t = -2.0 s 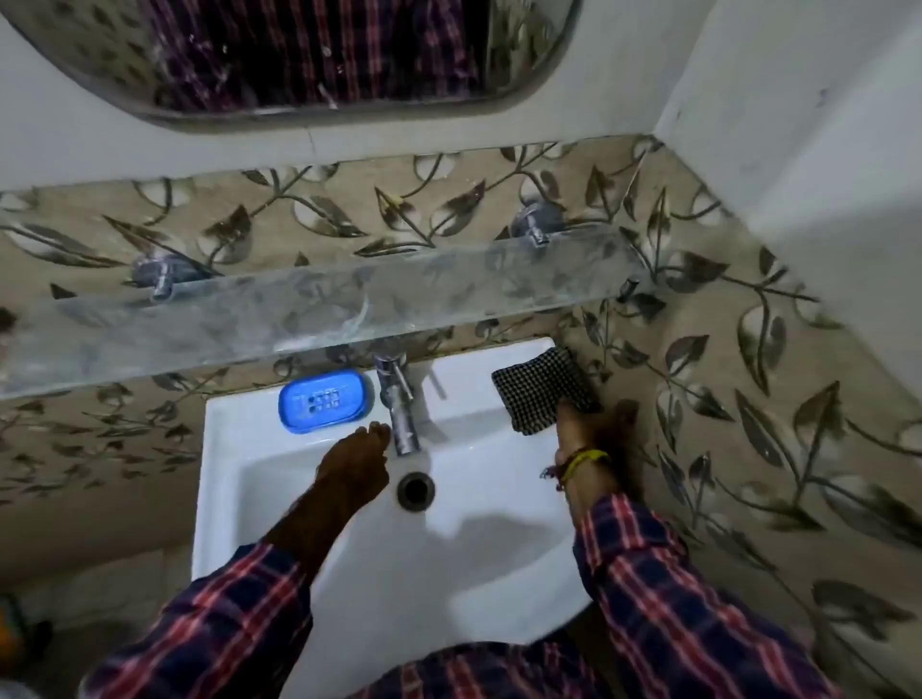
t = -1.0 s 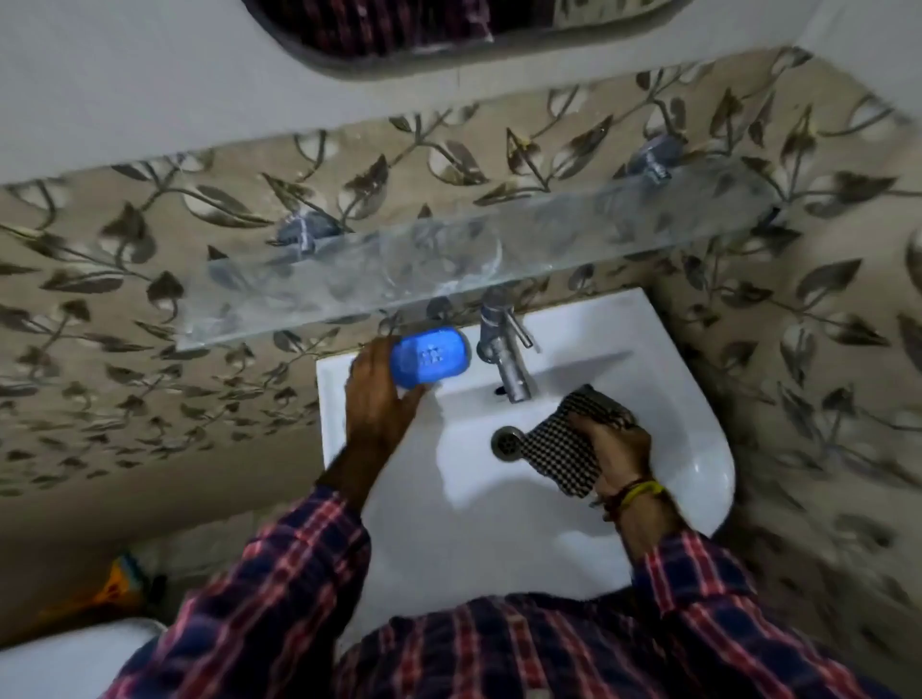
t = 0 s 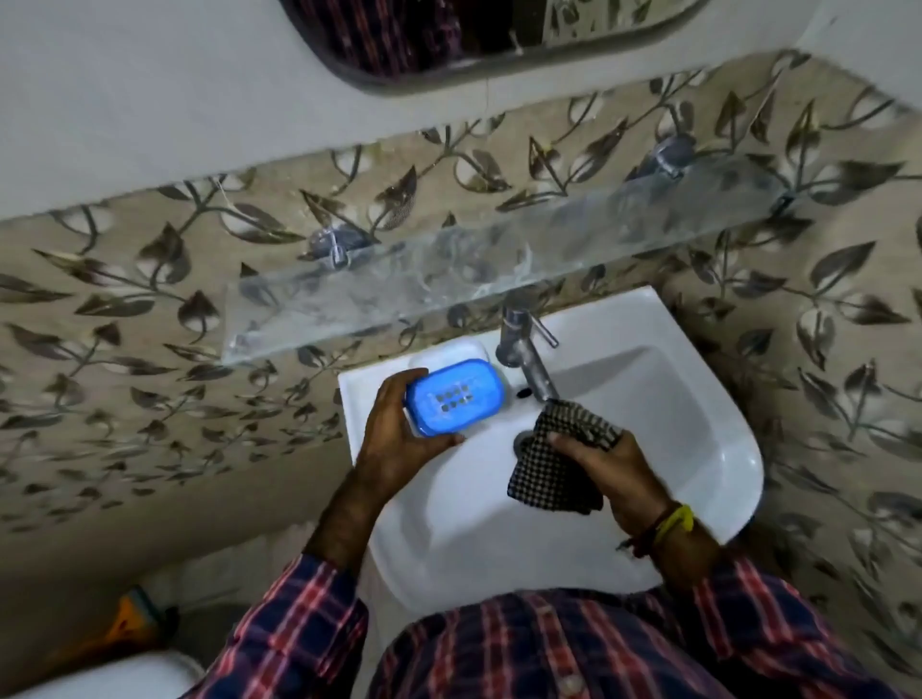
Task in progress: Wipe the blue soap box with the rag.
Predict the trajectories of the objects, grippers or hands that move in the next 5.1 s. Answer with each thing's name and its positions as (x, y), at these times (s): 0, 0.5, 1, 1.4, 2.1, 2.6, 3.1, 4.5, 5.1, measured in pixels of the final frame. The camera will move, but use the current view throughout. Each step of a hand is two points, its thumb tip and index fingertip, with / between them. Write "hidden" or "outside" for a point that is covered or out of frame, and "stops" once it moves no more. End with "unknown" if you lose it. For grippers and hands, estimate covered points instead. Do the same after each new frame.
blue plastic soap box: (454, 398) (487, 423) (503, 406) (521, 357) (548, 385) (556, 389) (548, 368) (573, 388) (562, 358)
black and white checkered rag: (560, 457) (611, 437) (618, 386) (592, 403) (602, 403) (629, 396) (625, 404) (641, 405) (624, 405)
left hand: (463, 442)/(424, 379) (491, 416)/(456, 385) (491, 347)/(512, 337) (546, 344)/(529, 320) (571, 351)/(581, 340) (578, 334)/(595, 323) (570, 309)/(584, 299) (622, 404)/(586, 335) (580, 333)/(582, 321)
right hand: (552, 439)/(551, 423) (585, 412)/(586, 395) (581, 362)/(582, 342) (559, 364)/(556, 351) (575, 367)/(555, 353) (597, 361)/(593, 341) (582, 375)/(586, 350) (603, 380)/(567, 356) (588, 371)/(580, 354)

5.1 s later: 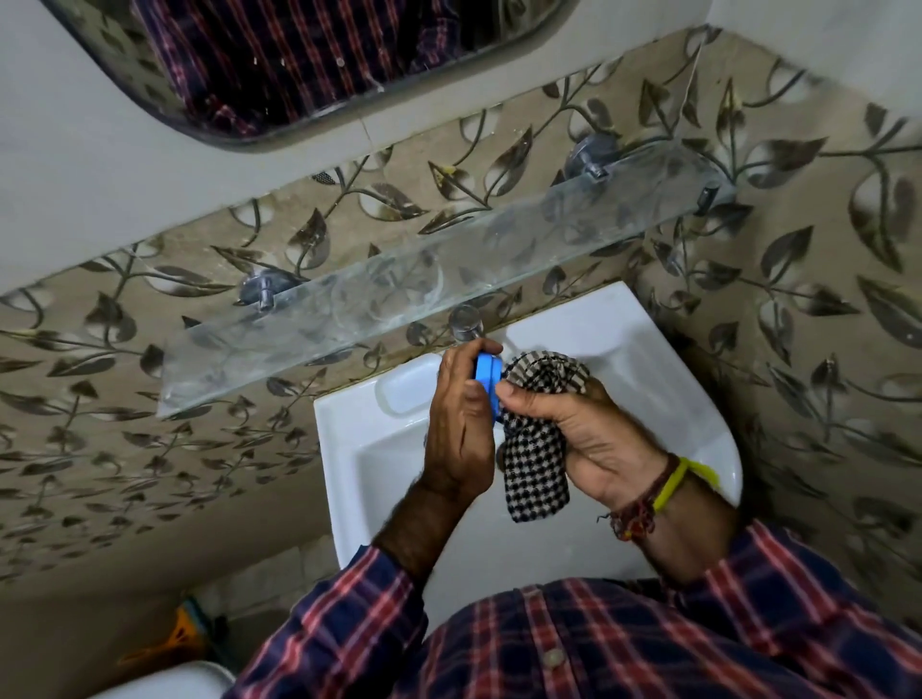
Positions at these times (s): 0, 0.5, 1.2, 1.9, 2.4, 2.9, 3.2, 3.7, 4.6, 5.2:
blue plastic soap box: (488, 380) (482, 414) (467, 393) (457, 415) (483, 407) (461, 382) (461, 398) (471, 385) (492, 422) (491, 432)
black and white checkered rag: (536, 431) (526, 427) (522, 439) (516, 442) (531, 420) (515, 433) (509, 421) (509, 413) (514, 375) (498, 430)
left hand: (467, 366)/(495, 345) (446, 353)/(494, 359) (411, 318)/(482, 338) (403, 323)/(473, 352) (498, 404)/(484, 349) (435, 365)/(470, 349) (401, 333)/(480, 355) (408, 341)/(499, 352) (445, 369)/(493, 348) (438, 378)/(500, 363)
right hand: (494, 399)/(499, 377) (479, 404)/(491, 376) (473, 433)/(484, 401) (475, 465)/(488, 425) (486, 399)/(469, 372) (470, 405)/(474, 378) (465, 436)/(482, 396) (478, 438)/(494, 396) (487, 385)/(499, 369) (504, 431)/(485, 393)

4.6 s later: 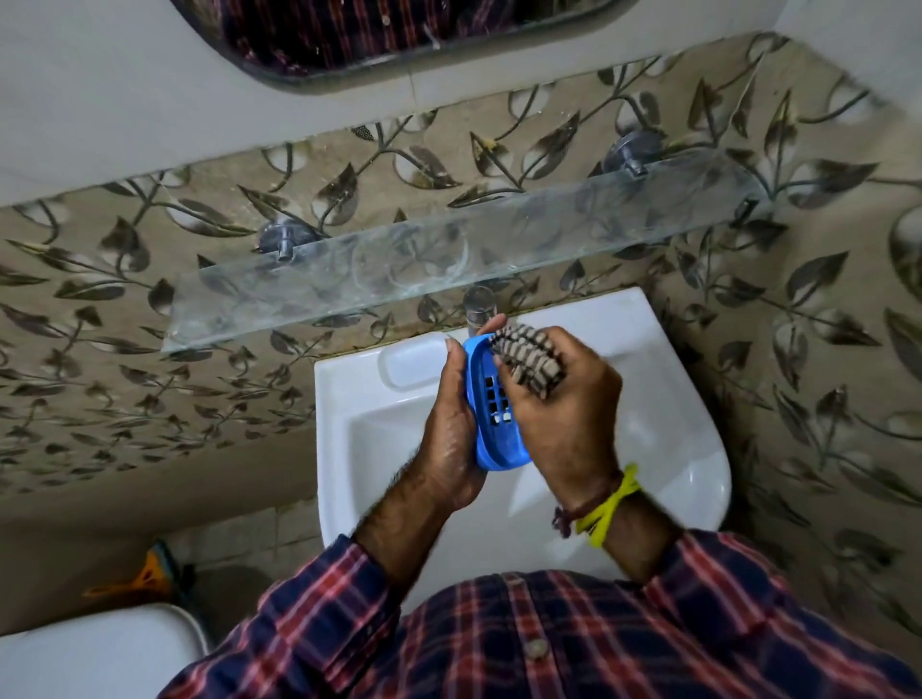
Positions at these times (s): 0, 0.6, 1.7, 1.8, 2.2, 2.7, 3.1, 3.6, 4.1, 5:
blue plastic soap box: (497, 404) (494, 414) (484, 385) (478, 384) (477, 376) (476, 376) (474, 364) (471, 359) (483, 392) (469, 376)
black and white checkered rag: (527, 359) (505, 410) (492, 441) (492, 468) (521, 418) (496, 452) (489, 429) (483, 376) (491, 357) (488, 389)
left hand: (459, 343)/(508, 331) (450, 352)/(513, 347) (440, 325)/(501, 322) (435, 318)/(497, 317) (423, 312)/(490, 308) (429, 312)/(497, 314) (426, 301)/(493, 300) (426, 303)/(493, 299) (448, 323)/(507, 317) (426, 321)/(484, 309)
right hand: (499, 365)/(514, 351) (511, 412)/(498, 371) (499, 436)/(486, 410) (499, 467)/(479, 440) (511, 435)/(504, 386) (494, 446)/(487, 430) (493, 432)/(486, 404) (490, 395)/(486, 351) (495, 356)/(488, 320) (503, 409)/(494, 365)

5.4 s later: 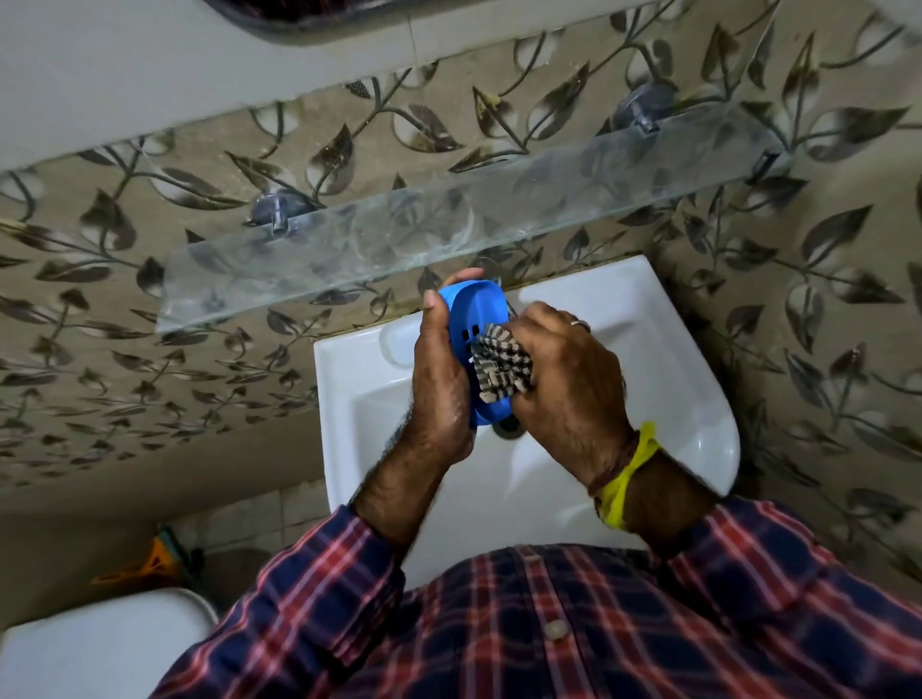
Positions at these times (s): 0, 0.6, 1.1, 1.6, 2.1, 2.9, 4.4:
blue plastic soap box: (474, 350) (464, 356) (498, 344) (465, 345) (478, 333) (537, 288) (505, 287)
black and white checkered rag: (500, 362) (502, 403) (549, 434) (603, 363) (534, 362) (549, 382) (545, 305)
left hand: (437, 291)/(494, 282) (418, 300)/(470, 291) (466, 302)/(511, 295) (425, 289)/(479, 276) (440, 269)/(494, 262) (529, 262)/(555, 251) (495, 270)/(510, 238)
right hand: (517, 376)/(502, 338) (508, 401)/(496, 378) (498, 421)/(491, 411) (575, 336)/(572, 319) (528, 369)/(510, 342) (527, 379)/(511, 349) (497, 341)/(534, 299)

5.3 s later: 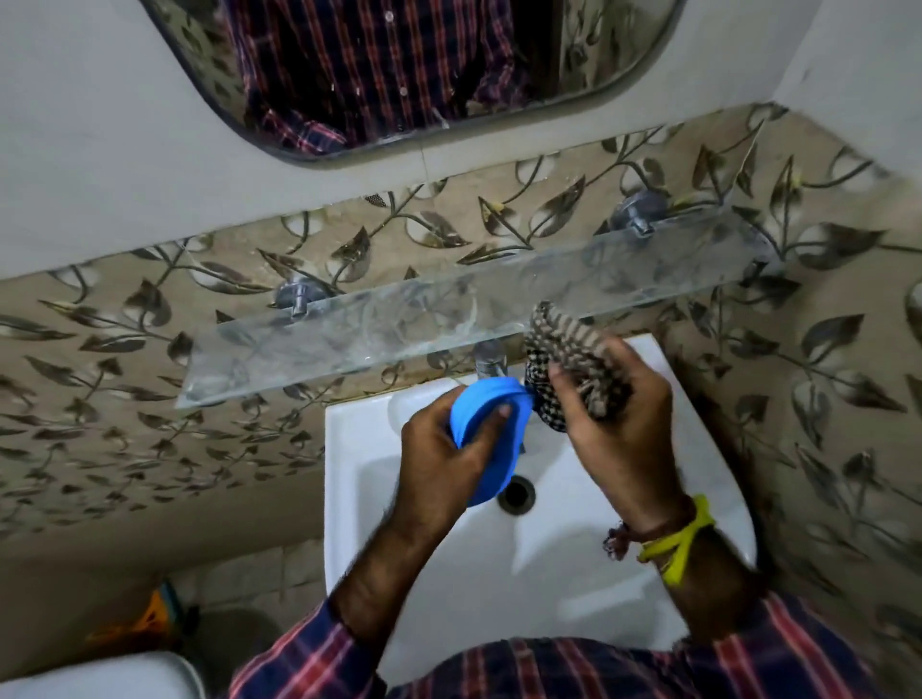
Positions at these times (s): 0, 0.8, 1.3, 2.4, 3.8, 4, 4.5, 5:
blue plastic soap box: (491, 437) (448, 479) (468, 443) (457, 457) (460, 463) (445, 443) (436, 424) (459, 426)
black and white checkered rag: (571, 365) (490, 428) (501, 407) (473, 427) (489, 410) (476, 396) (506, 407) (537, 411)
left hand: (505, 405)/(504, 396) (457, 436)/(448, 427) (473, 423)/(466, 418) (443, 435)/(440, 438) (462, 417)/(462, 404) (446, 399)/(443, 391) (421, 385)/(413, 392) (453, 394)/(439, 398)
right hand: (558, 362)/(563, 331) (484, 441)/(469, 385) (498, 414)/(495, 374) (491, 424)/(472, 383) (497, 424)/(480, 364) (488, 415)/(475, 359) (505, 421)/(493, 398) (526, 397)/(523, 378)

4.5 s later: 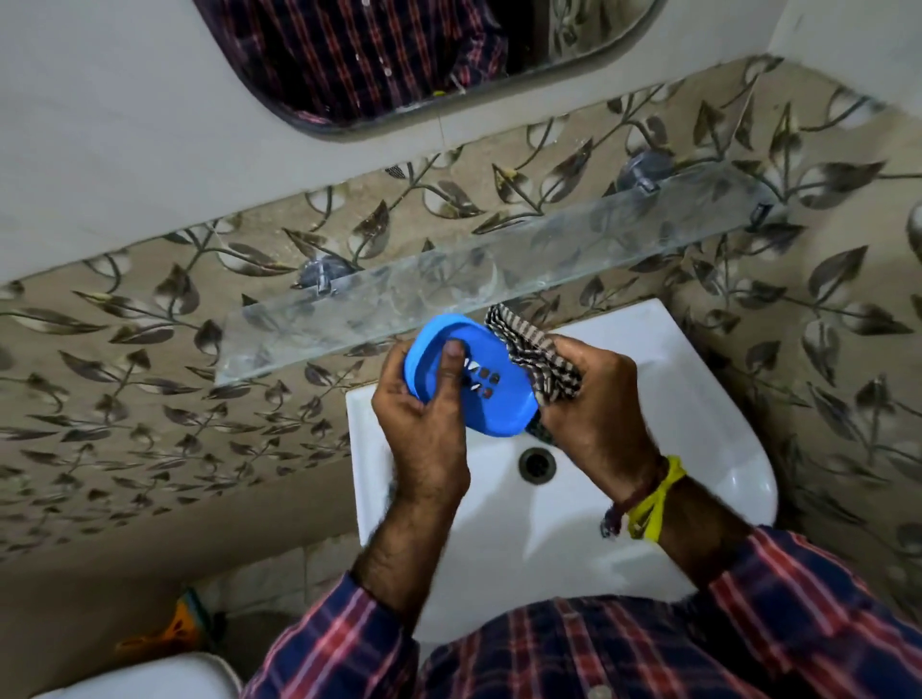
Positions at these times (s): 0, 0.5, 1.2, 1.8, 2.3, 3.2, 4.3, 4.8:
blue plastic soap box: (471, 375) (492, 377) (517, 339) (502, 364) (515, 398) (517, 417) (504, 374) (500, 388)
black and white checkered rag: (534, 356) (564, 358) (571, 369) (554, 388) (558, 345) (523, 383) (531, 383) (512, 388)
left hand: (454, 339)/(447, 345) (483, 347)/(471, 351) (505, 337)/(484, 317) (492, 291)/(482, 302) (460, 345)/(525, 342) (477, 337)/(553, 351) (462, 309)/(533, 335) (467, 319)/(524, 344)
right hand: (534, 371)/(521, 349) (552, 346)/(548, 329) (545, 351)/(551, 337) (529, 405)/(532, 343) (570, 350)/(546, 304) (533, 378)/(507, 341) (552, 389)/(522, 355) (533, 401)/(506, 354)

